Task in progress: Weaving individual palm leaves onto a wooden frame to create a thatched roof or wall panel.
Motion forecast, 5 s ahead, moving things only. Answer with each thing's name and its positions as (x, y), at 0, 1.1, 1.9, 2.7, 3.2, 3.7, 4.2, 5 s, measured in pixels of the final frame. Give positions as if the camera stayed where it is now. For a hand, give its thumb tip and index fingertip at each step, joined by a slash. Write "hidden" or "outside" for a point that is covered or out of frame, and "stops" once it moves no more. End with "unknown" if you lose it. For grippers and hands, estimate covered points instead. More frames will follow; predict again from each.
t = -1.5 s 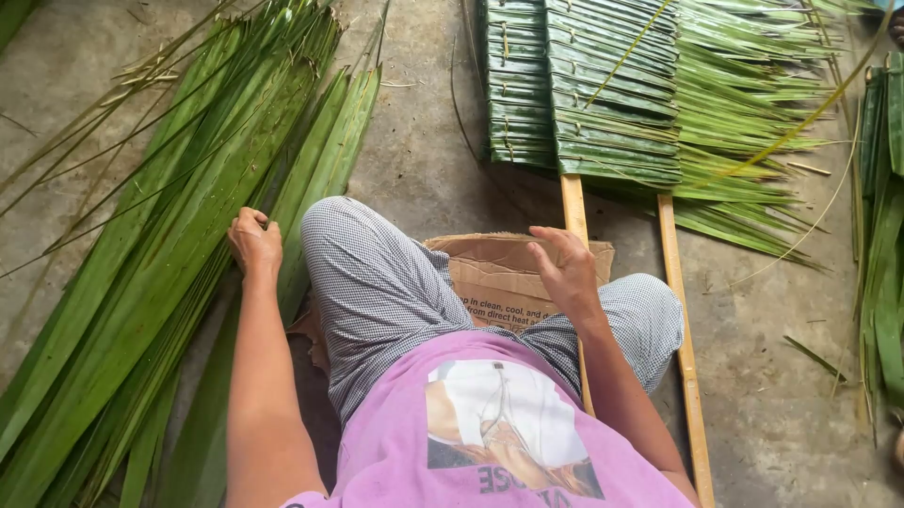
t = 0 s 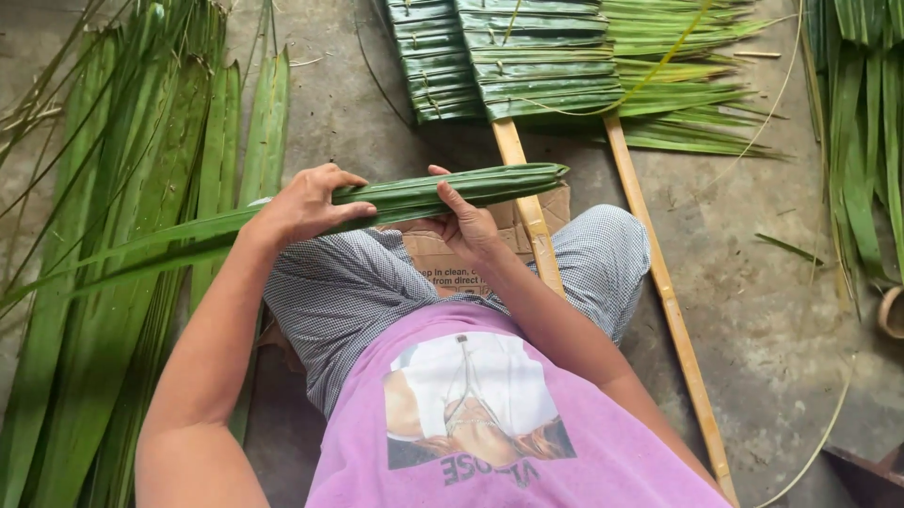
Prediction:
bunch of long green palm leaves: (339, 210) (367, 206) (388, 171) (414, 176) stops
left hand: (370, 212)/(360, 188) (432, 190)/(431, 165) (494, 157)/(485, 138) (502, 189)/(495, 139) (505, 192)/(493, 144) (504, 192)/(492, 145) (503, 191)/(492, 146) (476, 167)/(464, 166)
right hand: (444, 184)/(436, 165) (508, 170)/(500, 179) (553, 148)/(541, 158) (561, 135)/(551, 143) (569, 146)/(546, 163) (598, 171)/(539, 175) (534, 148)/(523, 158) (528, 142)/(535, 149)

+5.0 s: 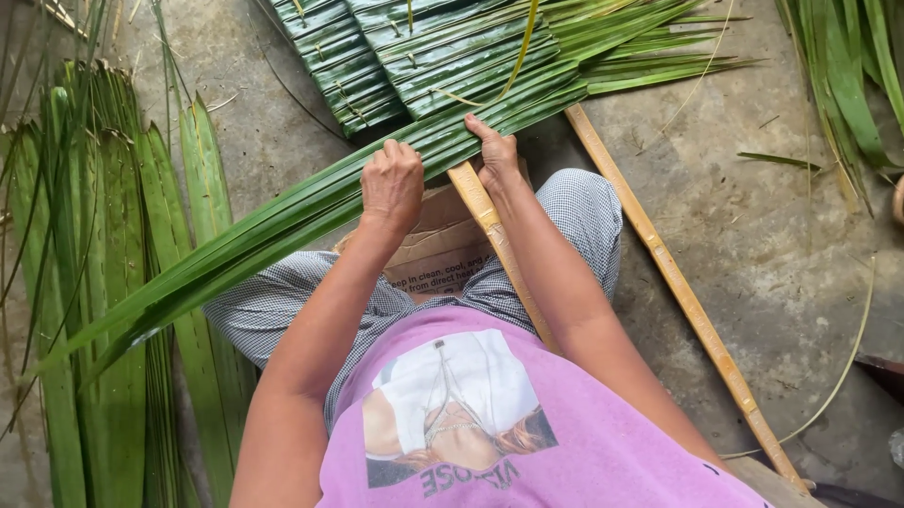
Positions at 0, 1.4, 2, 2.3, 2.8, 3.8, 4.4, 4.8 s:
bunch of long green palm leaves: (360, 183) (383, 176) (433, 155) (462, 143) (506, 119) (508, 129) (496, 117) (495, 112)
palm thatch panel on a bamboo slat: (459, 71) (459, 71) (459, 71) (459, 71) (459, 71) (459, 71) (440, 58) (437, 58)
left hand: (416, 157)/(404, 160) (436, 133)/(413, 152) (442, 122)/(436, 133) (441, 125)/(436, 133) (442, 125)/(439, 130) (415, 120)/(433, 134) (416, 155)/(438, 163) (412, 148)/(439, 159)
right hand: (467, 113)/(480, 117) (461, 117)/(473, 125) (451, 123)/(469, 143) (478, 121)/(450, 169) (528, 70)/(560, 108) (528, 102)/(538, 119) (525, 91)/(532, 103) (522, 81)/(529, 98)

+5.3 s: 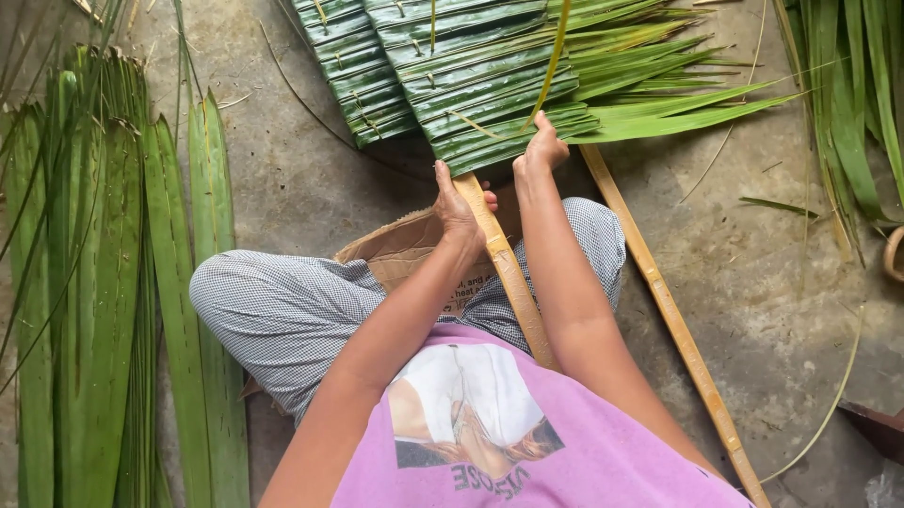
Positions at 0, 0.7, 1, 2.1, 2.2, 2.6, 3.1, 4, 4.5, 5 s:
thin yellow-green stitching strip: (558, 45) (558, 45) (558, 45) (558, 45) (558, 45) (558, 34) (490, 15) (633, 158) (558, 208) (728, 188)
left hand: (434, 160)/(462, 177) (448, 129)/(436, 141) (441, 131)/(439, 144) (422, 59)/(422, 52) (423, 47)/(419, 35) (426, 34)/(423, 38) (436, 95)/(434, 96) (448, 121)/(449, 123) (455, 129)/(450, 127) (456, 154)/(461, 148)
right hand: (540, 110)/(545, 128) (532, 102)/(544, 124) (533, 108)/(538, 123) (473, 130)/(470, 125) (471, 132)/(468, 128) (473, 124)/(469, 135) (470, 126)/(465, 128) (469, 123)/(460, 132) (473, 125)/(466, 130) (484, 126)/(481, 130)

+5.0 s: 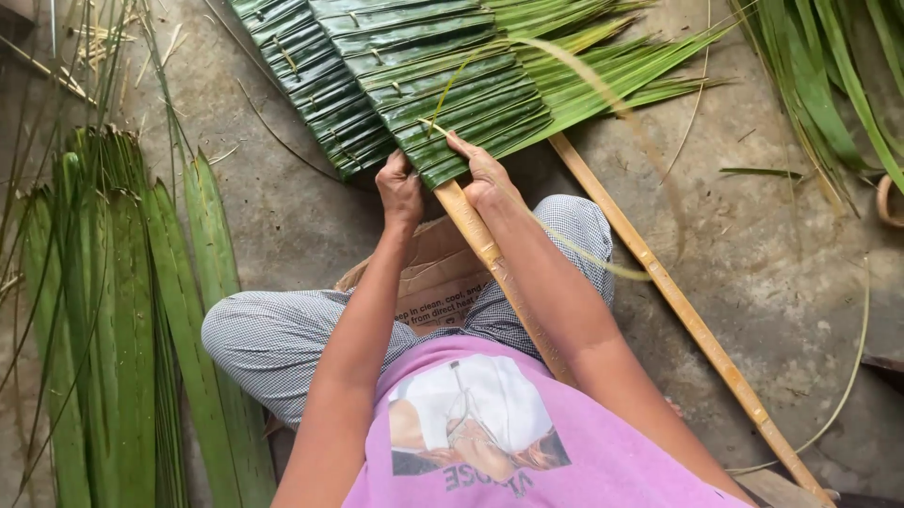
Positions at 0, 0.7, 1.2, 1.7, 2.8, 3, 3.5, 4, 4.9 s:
thin yellow-green stitching strip: (657, 155) (546, 109) (553, 152) (569, 123) (551, 138) (536, 135) (474, 53) (450, 41) (424, 27)
left hand: (424, 160)/(428, 154) (409, 185)/(413, 184) (436, 185)/(431, 181) (448, 186)/(449, 184) (426, 177)/(426, 172) (447, 165)/(439, 165) (408, 113)/(412, 116) unknown
right hand: (452, 129)/(451, 133) (450, 130)/(453, 139) (447, 135)/(451, 146) (444, 135)/(455, 150) (440, 139)/(458, 156) (448, 138)/(459, 154) (440, 146)/(448, 144) (451, 145)/(452, 144) (446, 141)/(449, 150)

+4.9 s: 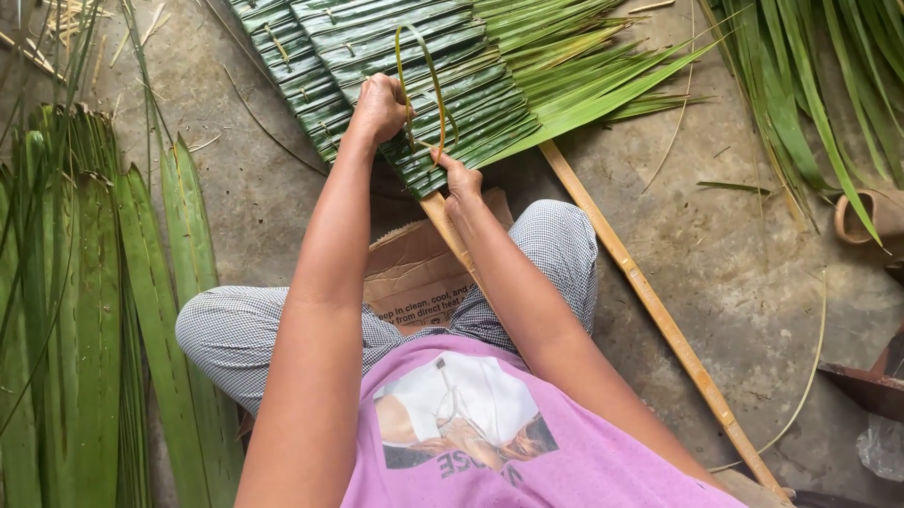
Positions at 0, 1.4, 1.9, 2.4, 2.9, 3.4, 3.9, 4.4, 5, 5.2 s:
bunch of long green palm leaves: (492, 148) (492, 155) (491, 152) (486, 149) (488, 152) (488, 152) (490, 164) (514, 163) (484, 111) (483, 124)
palm thatch panel on a bamboo slat: (438, 110) (441, 116) (439, 113) (436, 110) (438, 115) (438, 115) (436, 126) (464, 122) (437, 75) (438, 82)
thin yellow-green stitching strip: (417, 35) (422, 50) (457, 54) (458, 216) (558, 201) (570, 202) (457, 153) stops
left hand: (412, 115)/(404, 110) (441, 168)/(437, 173) (452, 135)/(461, 107) (481, 184)/(495, 184) (548, 253)/(559, 260) (557, 266)/(568, 269) (434, 259)/(423, 229) (295, 283)/(319, 261) (314, 279)/(335, 260) (313, 277)/(332, 259)
right hand: (436, 152)/(437, 160) (434, 152)/(450, 165) (437, 142)/(453, 157) (433, 129)/(451, 145) (428, 141)/(447, 152) (431, 144)/(449, 152) (476, 211)/(466, 229) (502, 249)/(500, 250) (461, 191)/(464, 194) (458, 198)/(460, 201)

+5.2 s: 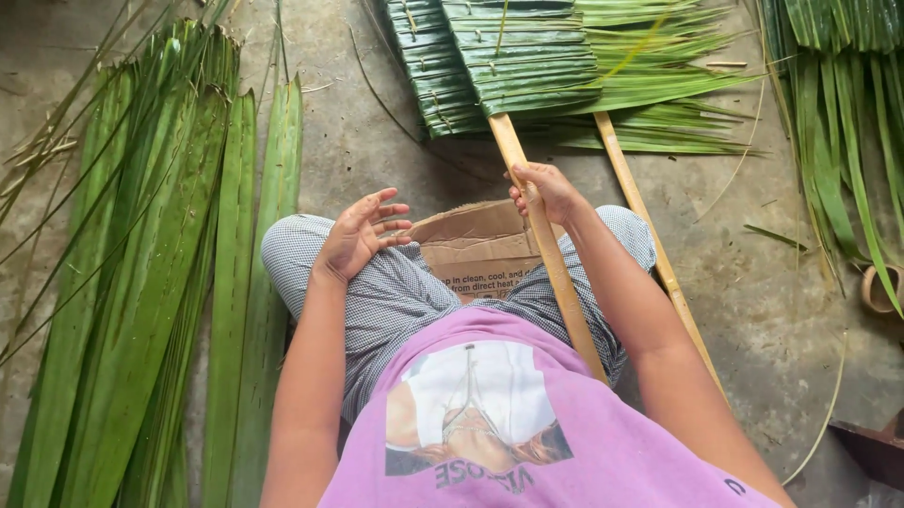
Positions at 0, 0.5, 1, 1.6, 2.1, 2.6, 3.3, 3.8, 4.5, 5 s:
bunch of long green palm leaves: (558, 93) (537, 89) stops
palm thatch panel on a bamboo slat: (525, 49) (503, 49) stops
bunch of long green palm leaves: (277, 205) (277, 205) (277, 205) (277, 205) (229, 248) (230, 245) (138, 216) (240, 250) (339, 215) (359, 211)
left hand: (374, 197)/(392, 189) (339, 198)/(354, 187) (229, 259)/(206, 256) (227, 259)/(206, 259) (225, 249)/(222, 240) (250, 248)/(229, 238) (145, 202)/(153, 193) (246, 236)/(267, 222) (409, 204)/(388, 160) (431, 192)/(433, 149)
right hand: (513, 165)/(513, 170) (542, 168)/(538, 169) (612, 171)/(575, 165) (630, 168)/(589, 158) (629, 170)/(587, 159) (626, 175)/(586, 165) (451, 203)/(426, 198) (390, 189)/(361, 162) (469, 208)/(462, 180) (500, 192)/(488, 176)

